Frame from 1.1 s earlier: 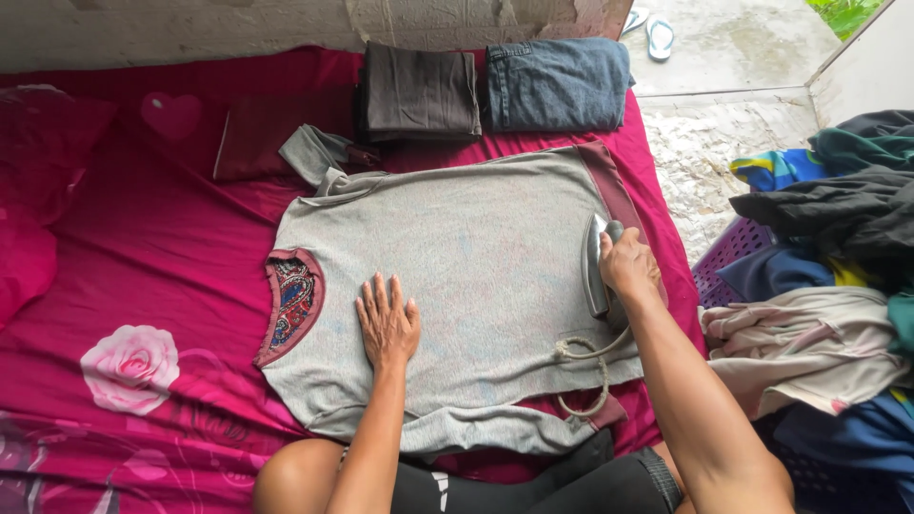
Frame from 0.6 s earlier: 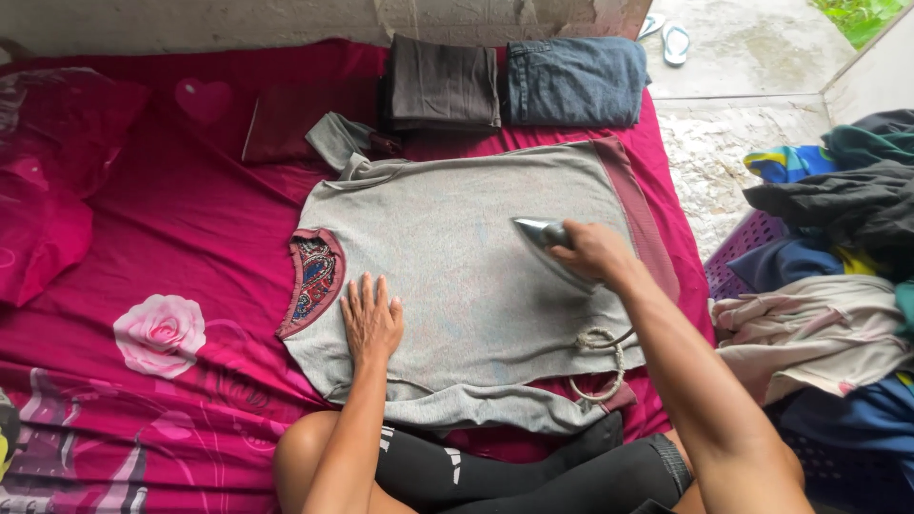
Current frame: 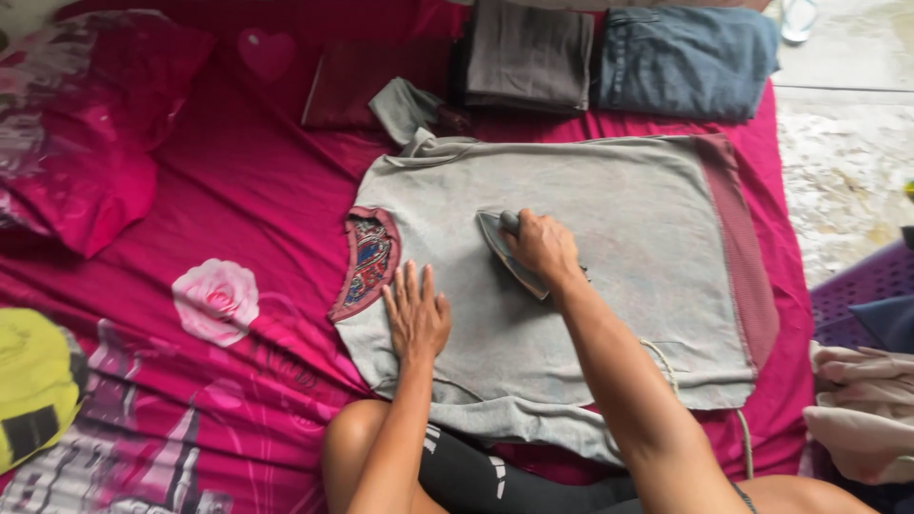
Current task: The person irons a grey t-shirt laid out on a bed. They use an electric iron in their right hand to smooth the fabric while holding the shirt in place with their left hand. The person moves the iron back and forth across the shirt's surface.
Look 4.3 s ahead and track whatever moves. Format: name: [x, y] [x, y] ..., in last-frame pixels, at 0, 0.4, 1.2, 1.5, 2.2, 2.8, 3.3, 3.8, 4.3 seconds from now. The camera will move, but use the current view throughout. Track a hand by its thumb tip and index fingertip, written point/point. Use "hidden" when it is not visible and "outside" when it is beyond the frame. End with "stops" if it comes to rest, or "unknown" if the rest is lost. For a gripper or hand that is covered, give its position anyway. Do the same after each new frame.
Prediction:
grey electric iron: [514, 253] [519, 306] [563, 363] [574, 361] [534, 285] [534, 302] [437, 340] [410, 345] [405, 362]
left hand: [440, 297]/[427, 267] [439, 302]/[424, 272] [435, 315]/[416, 287] [434, 314]/[416, 287] [417, 315]/[397, 291] [426, 316]/[411, 288] [346, 319]/[317, 313] [335, 329]/[322, 324] [335, 328]/[320, 321]
right hand: [503, 239]/[524, 232] [510, 304]/[524, 291] [554, 371]/[572, 355] [561, 363]/[582, 349] [518, 270]/[543, 266] [523, 290]/[544, 283] [421, 336]/[442, 319] [390, 340]/[414, 323] [391, 374]/[408, 346]

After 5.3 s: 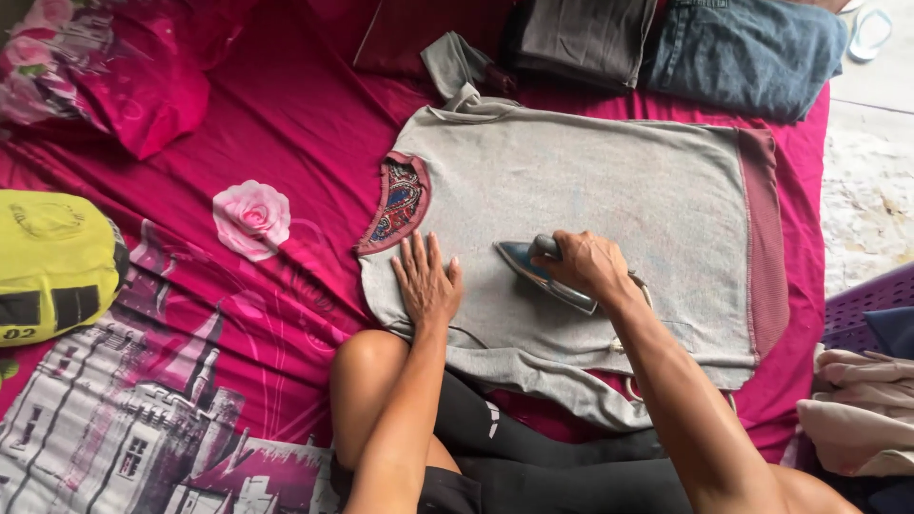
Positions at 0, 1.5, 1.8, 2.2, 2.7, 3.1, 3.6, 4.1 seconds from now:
grey electric iron: [548, 274] [640, 266] [712, 283] [723, 287] [787, 276] [856, 324] [862, 330] [867, 331]
left hand: [454, 261]/[431, 236] [502, 259]/[487, 230] [502, 261]/[489, 232] [568, 268]/[557, 238] [579, 275]/[568, 242] stops
right hand: [536, 264]/[561, 258] [633, 245]/[658, 251] [710, 259]/[736, 269] [728, 262]/[749, 273] [810, 263]/[817, 268] [898, 338]/outside [872, 354]/[884, 346] [857, 338]/[845, 345]

